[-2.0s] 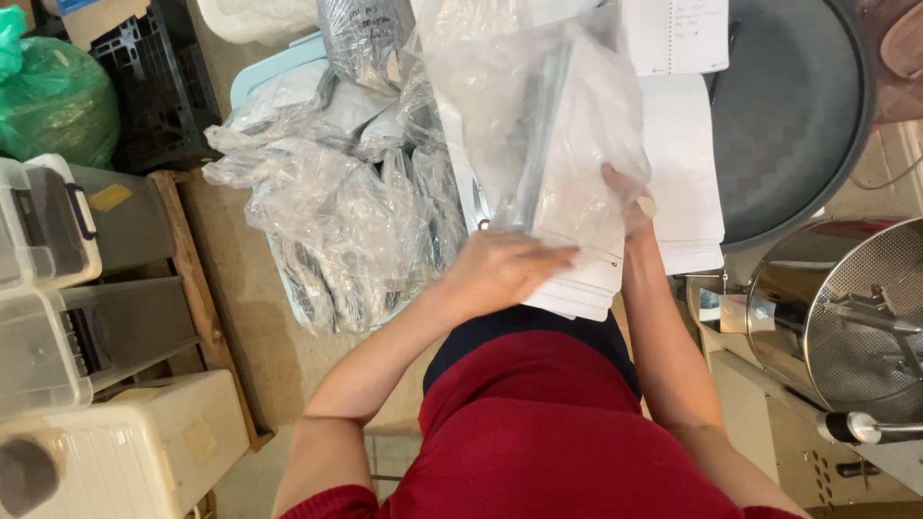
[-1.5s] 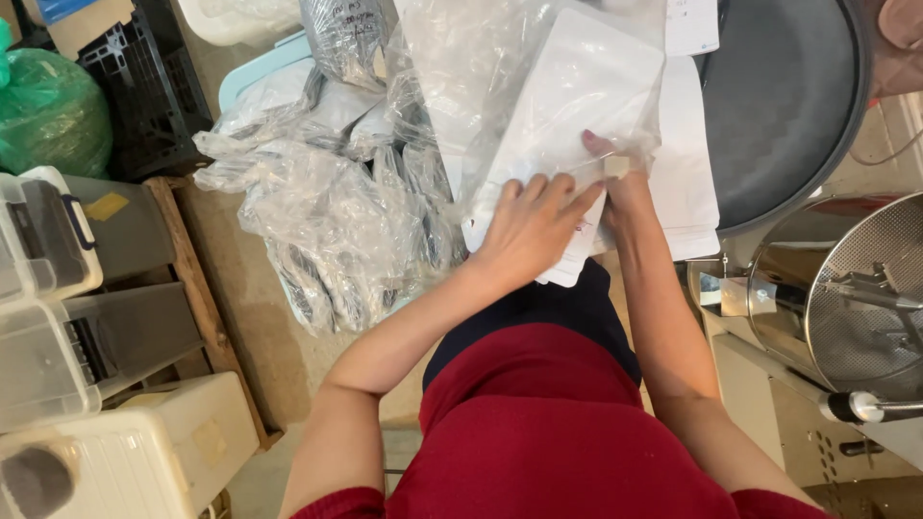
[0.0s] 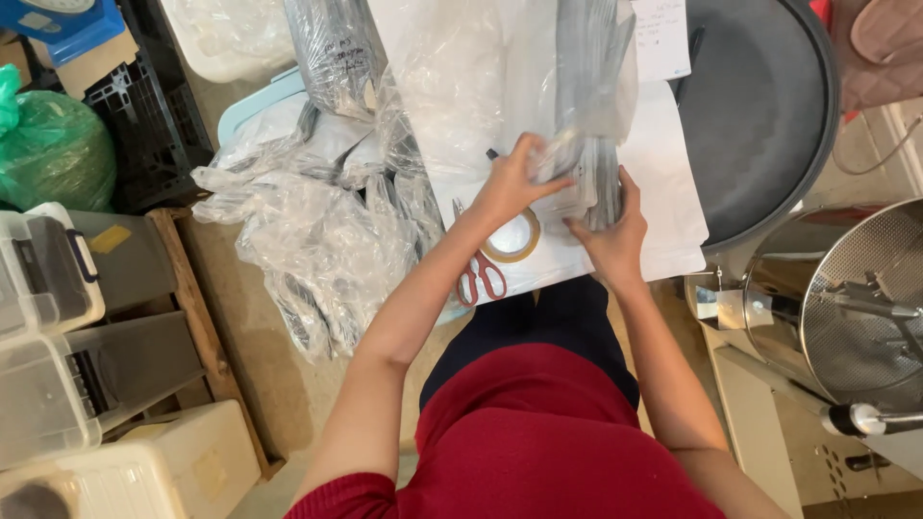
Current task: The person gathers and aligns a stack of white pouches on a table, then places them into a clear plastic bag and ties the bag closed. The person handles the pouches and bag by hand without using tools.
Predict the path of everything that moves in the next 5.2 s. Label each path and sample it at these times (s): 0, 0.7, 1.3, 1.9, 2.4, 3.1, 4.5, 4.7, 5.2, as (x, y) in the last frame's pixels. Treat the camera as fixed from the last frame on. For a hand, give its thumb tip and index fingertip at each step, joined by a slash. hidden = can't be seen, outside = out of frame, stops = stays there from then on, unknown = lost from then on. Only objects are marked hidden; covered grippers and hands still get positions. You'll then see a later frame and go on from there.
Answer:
clear plastic bag: (570, 79) (578, 89) (591, 92) (603, 59) (599, 41) (595, 60) (885, 109) (703, 122) (635, 143)
thick stack of white pouches: (591, 123) (590, 130) (583, 130) (583, 130) (583, 130) (563, 32) (861, 47) (700, 99) (623, 139)
thin stack of white pouches: (663, 187) (663, 187) (663, 212) (870, 198) (692, 193) (654, 158) outside outside hidden
left hand: (575, 187)/(543, 151) (544, 194)/(533, 167) (530, 166)/(534, 153) (611, 105)/(597, 103) (637, 68)/(596, 80) (623, 142)/(632, 132) outside/(626, 8) (633, 19)/(609, 42) (562, 65)/(563, 79)
right hand: (565, 220)/(623, 160) (651, 174)/(686, 157) (661, 183)/(673, 180) (843, 227)/(832, 184) (676, 202)/(663, 175) (640, 152)/(640, 129) outside (909, 112)/outside (727, 59)/(716, 37)

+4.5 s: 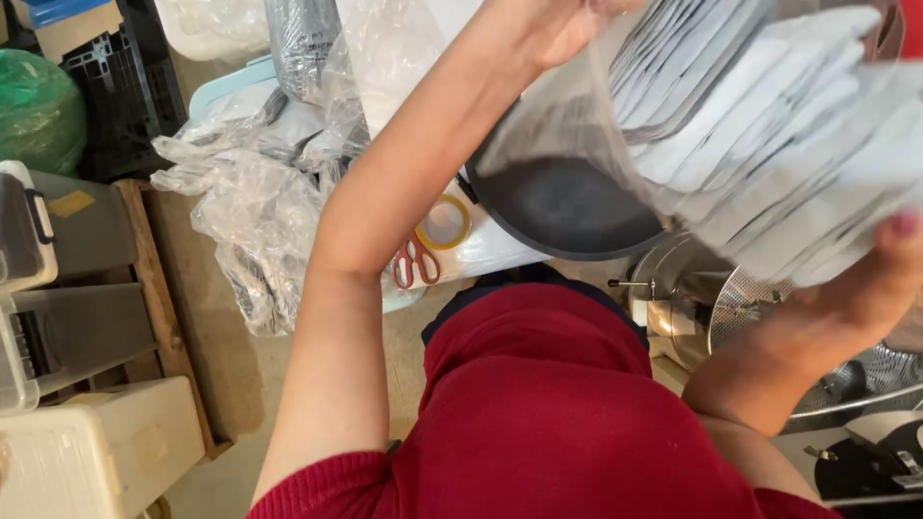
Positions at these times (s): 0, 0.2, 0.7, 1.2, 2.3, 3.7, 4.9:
clear plastic bag: (692, 123) (589, 128) (532, 140) (533, 130) (528, 130) (573, 146) (614, 155)
thick stack of white pouches: (685, 72) (583, 107) (530, 138) (533, 130) (541, 122) (576, 159) (627, 162)
thin stack of white pouches: (808, 166) (696, 125) hidden hidden hidden hidden hidden
left hand: (530, 10)/(524, 22) (531, 33)/(512, 50) (470, 66)/(472, 77) (438, 65)/(459, 83) (485, 18)/(508, 32) (566, 153)/(597, 118) (563, 163)/(617, 121)
right hand: (880, 212)/(898, 113) (707, 126)/(747, 40) (601, 74)/(596, 56) (619, 53)/(612, 62) (581, 173)/(593, 174) (574, 135)/(581, 125) (700, 176)/(690, 97)

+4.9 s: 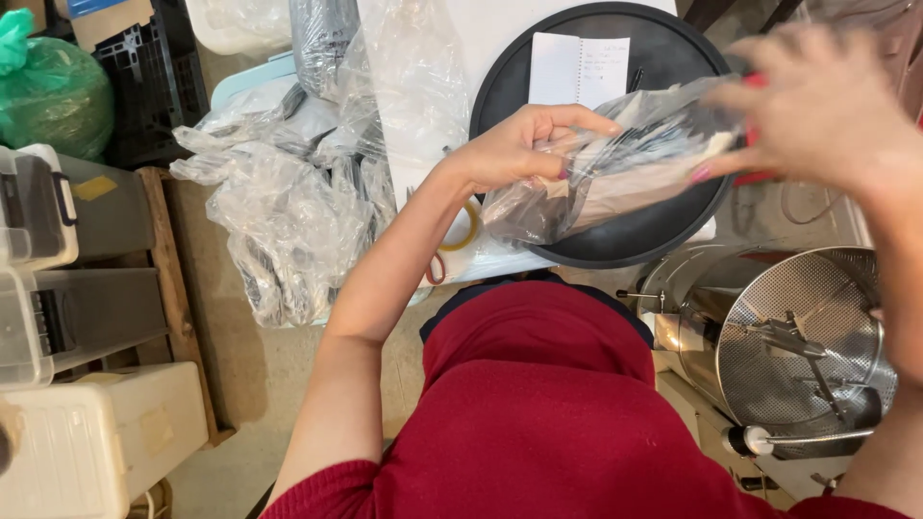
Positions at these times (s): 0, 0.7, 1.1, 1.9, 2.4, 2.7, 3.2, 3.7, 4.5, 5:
clear plastic bag: (613, 166) (614, 173) (611, 170) (586, 205) (590, 200) (603, 199) (563, 171) (558, 167) (649, 158) (640, 158)
thick stack of white pouches: (627, 173) (629, 176) (611, 182) (599, 221) (606, 215) (620, 211) (530, 176) (555, 174) (645, 164) (636, 166)
left hand: (560, 172)/(615, 133) (565, 160)/(615, 117) (568, 129)/(603, 85) (583, 225)/(537, 129) (518, 179)/(522, 167) (543, 159)/(550, 148) (629, 109)/(637, 87) (704, 137)/(732, 124) (617, 117)/(616, 111) (591, 99)/(614, 110)
right hand: (699, 190)/(692, 111) (726, 131)/(720, 127) (717, 141)/(707, 125) (582, 160)/(615, 172) (583, 152)/(622, 156) (614, 145)/(644, 149) (688, 128)/(695, 139) (706, 134)/(697, 141) (536, 141)/(570, 125) (533, 102)/(517, 113)

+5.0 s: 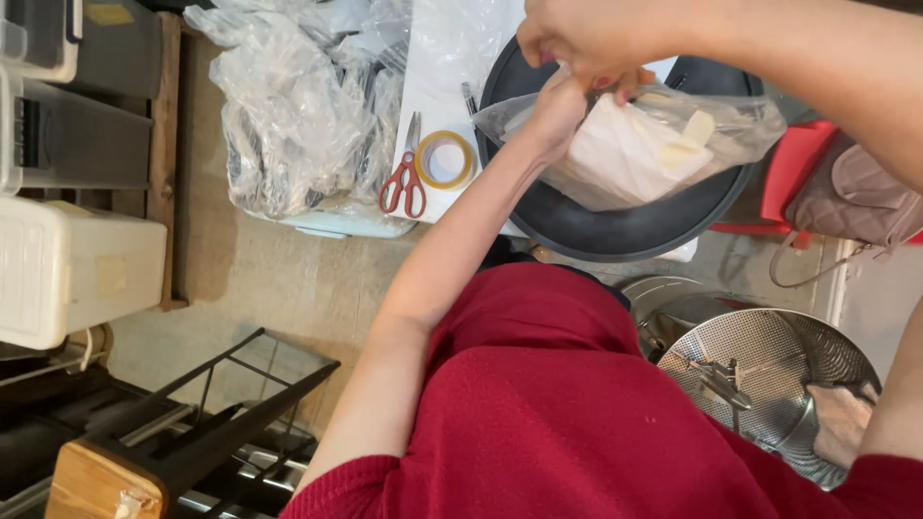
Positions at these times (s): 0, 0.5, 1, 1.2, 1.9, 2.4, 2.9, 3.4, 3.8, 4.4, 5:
clear plastic bag: (642, 144) (633, 148) (632, 150) (644, 148) (724, 130) (643, 156) (610, 192) (602, 206) (598, 160) (602, 156) (606, 172)
thick stack of white pouches: (635, 151) (619, 159) (618, 162) (629, 160) (706, 134) (658, 177) (614, 212) (602, 220) (600, 178) (603, 173) (584, 195)
left hand: (613, 60)/(632, 80) (619, 74)/(589, 88) (604, 81)/(609, 110) (643, 88)/(627, 106) (588, 58)/(612, 30) (604, 144)/(602, 146) (606, 162)/(618, 150) (599, 152)/(608, 139) (583, 135)/(592, 119) (585, 146)/(560, 71) (578, 165)/(601, 94)
right hand: (561, 52)/(542, 60) (614, 83)/(608, 53) (647, 48)/(699, 66) (681, 56)/(714, 93) (595, 98)/(589, 129) (596, 245)/(587, 258) (612, 138)/(612, 149) (623, 119)/(611, 136) (578, 146)/(596, 157) (590, 146)/(601, 156) (584, 160)/(607, 153)

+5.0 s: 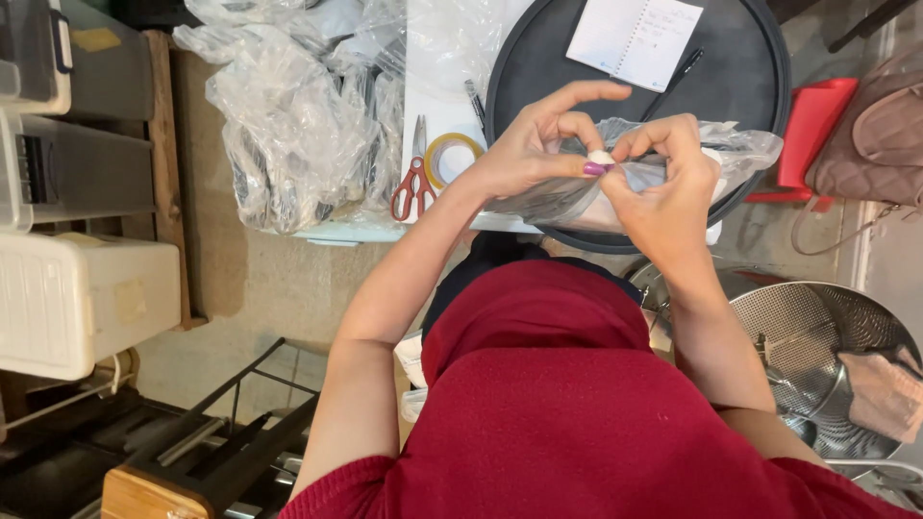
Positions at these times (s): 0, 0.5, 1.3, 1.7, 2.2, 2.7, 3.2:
clear plastic bag: (635, 176) (639, 183) (632, 161) (627, 160) (608, 164) stops
thick stack of white pouches: (613, 202) (615, 207) (631, 183) (624, 183) (614, 183) (606, 184) (603, 192)
left hand: (605, 172)/(624, 95) (605, 169)/(623, 105) (596, 147)/(596, 80) (583, 146)/(586, 91) (591, 141)/(610, 126) (595, 136)/(617, 135) (606, 142)/(621, 138)
right hand: (609, 164)/(636, 156) (616, 163)/(622, 163) (612, 150)/(616, 154) (594, 158)/(598, 162) (597, 149)/(600, 152) (615, 106)/(618, 114) (634, 107)/(617, 113)

